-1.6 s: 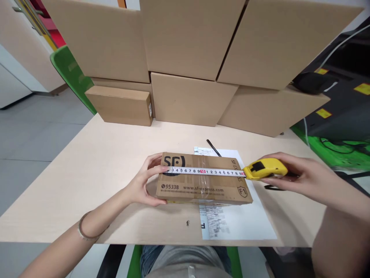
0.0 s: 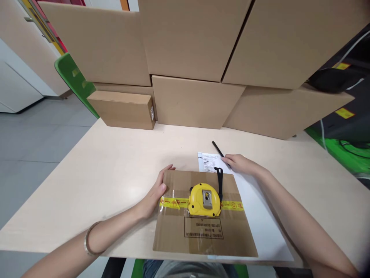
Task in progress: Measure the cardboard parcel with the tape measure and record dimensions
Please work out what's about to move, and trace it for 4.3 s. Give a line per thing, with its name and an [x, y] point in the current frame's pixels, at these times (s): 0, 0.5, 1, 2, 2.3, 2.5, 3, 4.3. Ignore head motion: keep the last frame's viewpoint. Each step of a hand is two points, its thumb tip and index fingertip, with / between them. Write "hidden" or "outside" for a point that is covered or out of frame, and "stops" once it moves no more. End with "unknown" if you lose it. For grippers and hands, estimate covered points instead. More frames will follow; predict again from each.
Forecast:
black pen: [221, 154] [236, 151] stops
left hand: [164, 183]/[172, 167] [165, 185]/[175, 175] [165, 185]/[176, 175] [165, 185]/[176, 178] [164, 184]/[176, 177] [164, 185]/[176, 176] [164, 184]/[176, 174] [165, 185]/[176, 178]

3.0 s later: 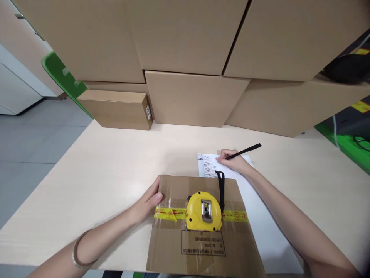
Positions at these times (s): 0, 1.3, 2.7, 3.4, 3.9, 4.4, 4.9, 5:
yellow tape measure: [204, 212] [204, 212] [204, 212] [199, 220] [171, 215] [271, 210] [176, 214] [171, 218]
black pen: [242, 151] [241, 153] [224, 150] [222, 158] stops
left hand: [159, 192]/[174, 179] [160, 193]/[173, 183] [160, 193]/[172, 175] [146, 184]/[175, 187] [154, 198]/[174, 187] [163, 206]/[174, 188] [148, 199]/[174, 189] [144, 193]/[173, 189]
right hand: [214, 158]/[226, 162] [214, 161]/[225, 163] [221, 160]/[233, 167] [187, 243]/[183, 205] [165, 225]/[146, 201] [270, 223]/[263, 201] [182, 220]/[161, 218] [178, 222]/[157, 228]

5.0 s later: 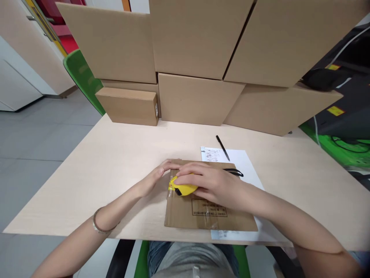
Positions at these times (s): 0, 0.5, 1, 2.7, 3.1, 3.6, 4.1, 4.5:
cardboard parcel with yellow tape: [208, 195] [206, 194] [209, 195] [219, 183] [218, 196] [218, 190] [218, 191] [210, 196]
yellow tape measure: [185, 185] [234, 233] [213, 148] [357, 138] [186, 172] [204, 174] [222, 176] [214, 160]
left hand: [161, 168]/[183, 169] [209, 256]/[212, 217] [208, 250]/[226, 227] [177, 205]/[177, 170] [174, 217]/[164, 167] [176, 216]/[180, 178] [173, 217]/[176, 177] [174, 200]/[172, 160]
right hand: [191, 188]/[175, 189] [245, 239]/[229, 254] [221, 149]/[207, 152] [358, 151]/[285, 145] [185, 183]/[179, 165] unknown

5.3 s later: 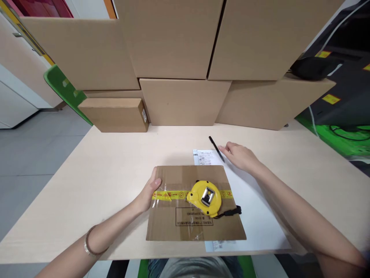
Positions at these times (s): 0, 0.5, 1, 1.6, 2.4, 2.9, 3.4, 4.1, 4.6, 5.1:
black pen: [217, 149] [244, 148] [235, 151] [238, 150] [237, 150] [238, 150] [237, 149] [238, 148] [214, 151] [208, 159]
left hand: [162, 176]/[170, 169] [159, 178]/[168, 168] [159, 178]/[169, 168] [159, 177]/[169, 168] [159, 178]/[168, 167] [158, 178]/[168, 167] [158, 178]/[168, 168] [159, 178]/[169, 169] [159, 178]/[168, 167] [145, 175]/[168, 176]
right hand: [219, 148]/[226, 155] [215, 149]/[223, 150] [213, 156]/[221, 155] [213, 156]/[220, 156] [213, 156]/[220, 157] [213, 156]/[220, 157] [214, 157]/[222, 157] [214, 157]/[222, 157] [214, 158]/[225, 162] [202, 208]/[200, 183]

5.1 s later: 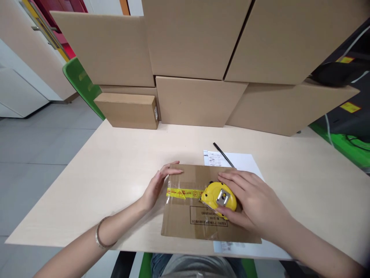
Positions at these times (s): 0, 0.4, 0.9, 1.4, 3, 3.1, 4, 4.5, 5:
cardboard parcel with yellow tape: [207, 202] [208, 203] [207, 202] [207, 202] [210, 203] [211, 203] [210, 203] [213, 189] [213, 184]
yellow tape measure: [220, 198] [185, 184] [236, 185] [270, 192] [210, 151] [219, 163] [288, 197] [200, 170] [264, 171]
left hand: [159, 170]/[181, 173] [157, 169]/[179, 172] [173, 184]/[181, 175] [173, 184]/[181, 174] [205, 253]/[223, 237] [204, 256]/[224, 242] [165, 184]/[175, 160] [169, 209]/[155, 159] [169, 208]/[173, 176]
right hand: [217, 207]/[214, 183] [180, 197]/[177, 173] [234, 197]/[226, 182] [261, 201]/[254, 190] [215, 155]/[203, 150] [227, 172]/[210, 167] [280, 208]/[271, 195] [199, 189]/[200, 170] [259, 185]/[254, 172]

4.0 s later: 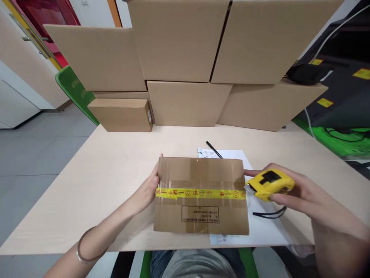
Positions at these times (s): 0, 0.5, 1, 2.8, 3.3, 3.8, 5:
cardboard parcel with yellow tape: [201, 195] [205, 183] [204, 177] [200, 187] [200, 188] [199, 187] [202, 197]
yellow tape measure: [271, 184] [189, 164] [248, 162] [205, 187] stops
black pen: [214, 150] [214, 150] [214, 150] [214, 150] [214, 150] [214, 150] [233, 137]
left hand: [159, 181]/[167, 158] [164, 206]/[148, 158] [164, 204]/[165, 172] [163, 168]/[169, 166] [163, 168]/[169, 165] [164, 171]/[167, 156] [169, 183]/[172, 163]
right hand: [262, 193]/[255, 183] [186, 179]/[188, 163] [243, 174]/[239, 164] unknown

